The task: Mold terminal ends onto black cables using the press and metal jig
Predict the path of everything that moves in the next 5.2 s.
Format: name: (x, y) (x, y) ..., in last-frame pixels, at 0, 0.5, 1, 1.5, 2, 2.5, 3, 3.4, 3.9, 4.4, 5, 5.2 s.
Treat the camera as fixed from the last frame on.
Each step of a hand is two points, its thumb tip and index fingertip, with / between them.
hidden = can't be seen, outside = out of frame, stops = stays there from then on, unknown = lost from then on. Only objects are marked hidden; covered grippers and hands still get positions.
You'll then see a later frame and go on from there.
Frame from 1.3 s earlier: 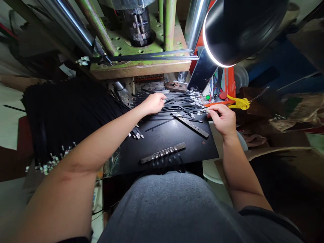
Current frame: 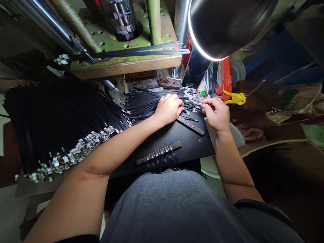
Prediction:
bundle of black cables with molded ends: (157, 103) (156, 103) (157, 104) (157, 103) (157, 102) (161, 102) (158, 98) (161, 100) (164, 99) (161, 100) stops
single black cable: hidden hidden hidden hidden (184, 113) (254, 72) hidden hidden hidden hidden hidden hidden
left hand: (182, 108)/(181, 107) (182, 109)/(182, 109) (181, 111)/(187, 110) (179, 115)/(192, 112) (183, 113)/(187, 113) (159, 121)/(161, 120) (177, 109)/(178, 108) (202, 100)/(200, 97) (205, 100)/(199, 102) (201, 101)/(197, 102) (197, 102)/(194, 104) (196, 104)/(196, 104)
right hand: (203, 104)/(201, 103) (202, 105)/(199, 105) (202, 105)/(198, 105) (202, 107)/(199, 107) (193, 116)/(189, 110) (265, 57)/(260, 57) (210, 77)/(209, 77) (203, 97)/(206, 102) (203, 101)/(207, 103) (203, 98)/(204, 104) (200, 101)/(204, 107) (200, 101)/(204, 106)

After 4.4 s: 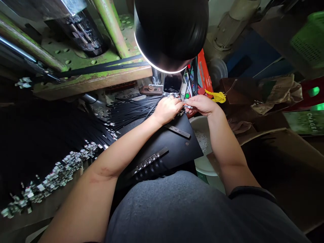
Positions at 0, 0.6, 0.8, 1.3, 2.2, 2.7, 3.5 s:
bundle of black cables with molded ends: (144, 109) (143, 109) (142, 109) (143, 110) (149, 112) (150, 111) (135, 115)
left hand: (182, 106)/(180, 106) (178, 108)/(177, 109) (178, 110)/(179, 109) (176, 109)/(177, 111) (140, 122)/(136, 107) (141, 128)/(141, 103) (127, 125)/(120, 107)
right hand: (183, 103)/(186, 108) (181, 107)/(186, 111) (181, 106)/(186, 111) (189, 107)/(195, 107) (170, 115)/(165, 112) (159, 106)/(159, 100) (145, 120)/(143, 113)

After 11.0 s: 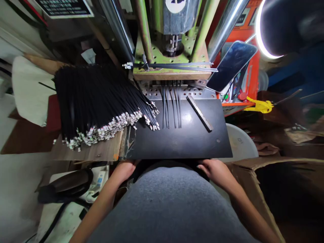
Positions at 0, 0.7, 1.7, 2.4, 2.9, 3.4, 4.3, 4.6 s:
slotted metal jig bar: (199, 113) (196, 143) (172, 144) (172, 144) (175, 141) (177, 142) (170, 142) (173, 142)
few black cables with metal tips: hidden hidden (154, 111) (173, 140) (192, 168) (198, 167) (189, 159) (187, 160)
few black cables with metal tips: hidden hidden hidden hidden (165, 154) (168, 157) (93, 158) (158, 161)
left hand: (139, 160)/(142, 160) (173, 155)/(174, 144) (151, 123)/(154, 122) unknown
right hand: (202, 159)/(200, 162) (213, 148)/(212, 140) (171, 123)/(167, 115) unknown

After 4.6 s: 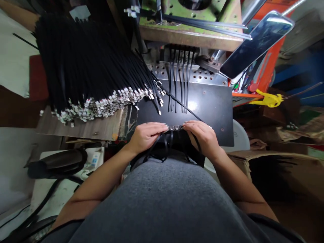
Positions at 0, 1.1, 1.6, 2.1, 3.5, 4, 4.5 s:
slotted metal jig bar: hidden (183, 45) (183, 45) (183, 45) hidden hidden (189, 54)
few black cables with metal tips: (193, 143) (192, 146) (192, 146) (189, 145) (183, 135) stops
few black cables with metal tips: (158, 145) (160, 146) (164, 145) (164, 144) (165, 136) stops
single black cable with metal tip: (183, 106) (188, 106) (195, 110) (198, 143) hidden hidden hidden
left hand: (164, 133)/(170, 131) (160, 132)/(164, 132) (169, 131)/(173, 130) (164, 128)/(167, 124) unknown
right hand: (189, 131)/(182, 131) (213, 127)/(208, 119) (222, 124)/(221, 123) (214, 128)/(207, 128) (172, 33)/(170, 37) unknown

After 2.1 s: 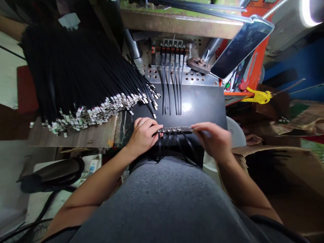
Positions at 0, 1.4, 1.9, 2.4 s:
slotted metal jig bar: (173, 50) hidden hidden (179, 58)
set of black cables: (172, 84) (172, 84) (171, 92) (170, 99)
few black cables with metal tips: (185, 147) (179, 137) stops
few black cables with metal tips: (160, 147) (161, 139) stops
right hand: (208, 129)/(202, 129) (162, 38)/(160, 42) unknown

